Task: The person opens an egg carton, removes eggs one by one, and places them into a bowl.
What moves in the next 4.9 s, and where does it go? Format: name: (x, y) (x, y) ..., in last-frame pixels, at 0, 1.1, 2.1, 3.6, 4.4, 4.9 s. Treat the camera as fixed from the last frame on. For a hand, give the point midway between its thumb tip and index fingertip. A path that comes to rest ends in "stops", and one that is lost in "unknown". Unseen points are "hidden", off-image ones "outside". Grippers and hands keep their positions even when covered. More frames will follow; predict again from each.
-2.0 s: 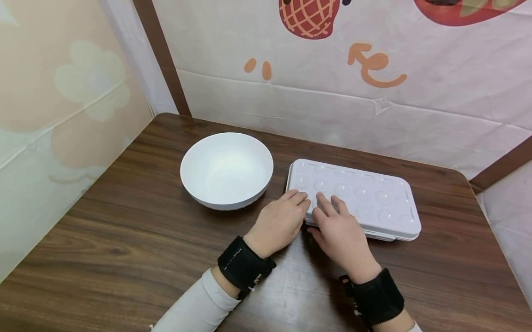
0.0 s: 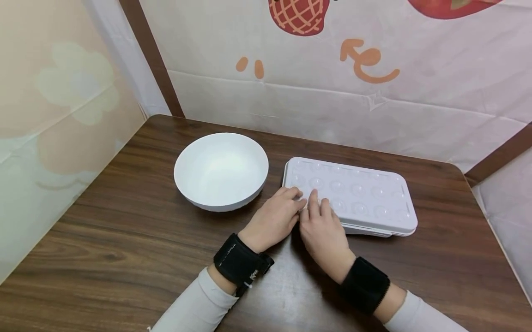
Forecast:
white plastic egg carton lid: (350, 195) (350, 194) (347, 194) (363, 145) (355, 133) (347, 138)
left hand: (292, 207) (292, 210) (287, 205) (292, 132) (296, 122) (285, 130)
right hand: (299, 212) (373, 222) (380, 230) (419, 134) (397, 125) (374, 144)

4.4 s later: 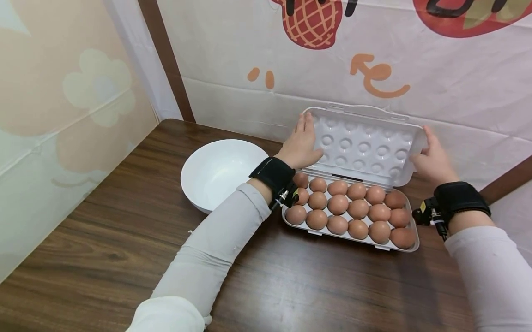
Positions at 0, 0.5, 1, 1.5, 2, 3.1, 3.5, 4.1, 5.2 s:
brown egg: (295, 215) (295, 215) (295, 215) (295, 215) (293, 216) (253, 161) (228, 156) (225, 172) (228, 185)
left hand: (304, 131) (293, 138) (235, 153) (191, 157) (179, 175) (178, 184) stops
right hand: (406, 139) (383, 157) (376, 158) (308, 186) (284, 216) (247, 160) (226, 149) (216, 166) (215, 174)

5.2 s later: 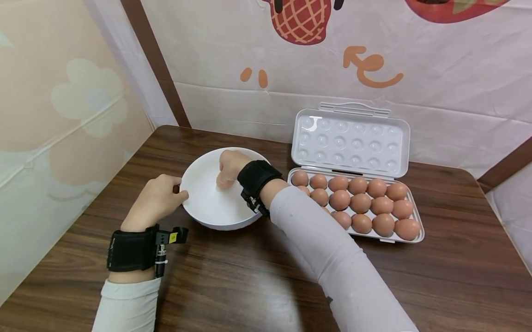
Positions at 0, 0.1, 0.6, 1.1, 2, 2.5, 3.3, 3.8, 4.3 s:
brown egg: (224, 182) (224, 183) (249, 190) stops
brown egg: (303, 191) (303, 191) (303, 191) (303, 191) (299, 195) (298, 194) (285, 162) (237, 146) (224, 164)
right hand: (213, 178) (214, 177) (220, 165) (256, 148) (296, 189) (290, 196) (277, 163) (232, 144) (217, 161)

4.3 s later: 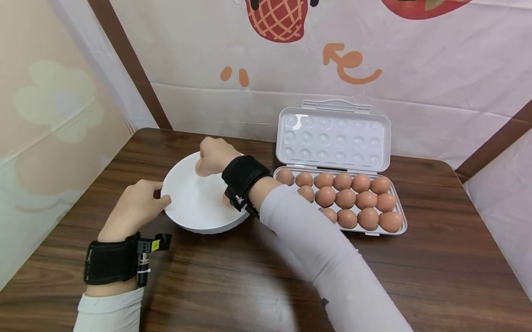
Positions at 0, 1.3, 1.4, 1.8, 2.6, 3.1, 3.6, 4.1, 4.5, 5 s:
brown egg: (203, 168) (205, 193) stops
brown egg: (284, 176) (284, 176) (284, 176) (284, 177) (283, 179) (282, 178) (277, 168) (261, 161) (250, 156) (237, 159)
right hand: (198, 164) (205, 178) (205, 169) (240, 147) (273, 178) (270, 175) (269, 166) (256, 157) (241, 153) (226, 159)

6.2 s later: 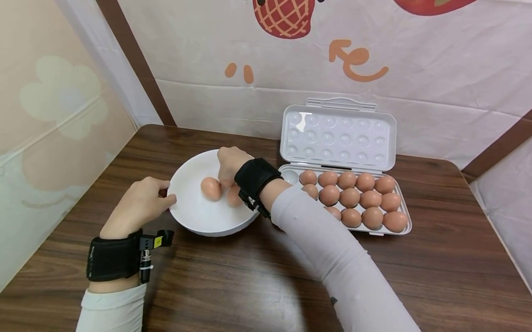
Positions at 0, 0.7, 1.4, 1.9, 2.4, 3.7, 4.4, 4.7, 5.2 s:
brown egg: (307, 213) (307, 213) (307, 213) (307, 213) (307, 212) (284, 180) (247, 174) (232, 176) (207, 187)
right hand: (219, 178) (229, 159) (275, 168) (294, 201) (301, 209) (279, 180) (241, 171) (226, 175) (204, 187)

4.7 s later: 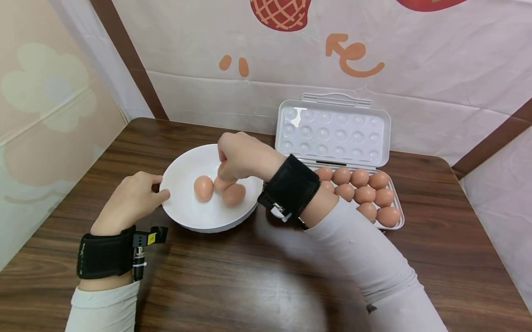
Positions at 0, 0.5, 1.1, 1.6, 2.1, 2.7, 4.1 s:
brown egg: (227, 172) (201, 183) (196, 193) (205, 198) (210, 198) (210, 199) (211, 204)
right hand: (221, 171) (197, 183) (186, 190) (195, 192) (197, 193) (200, 196) (252, 156)

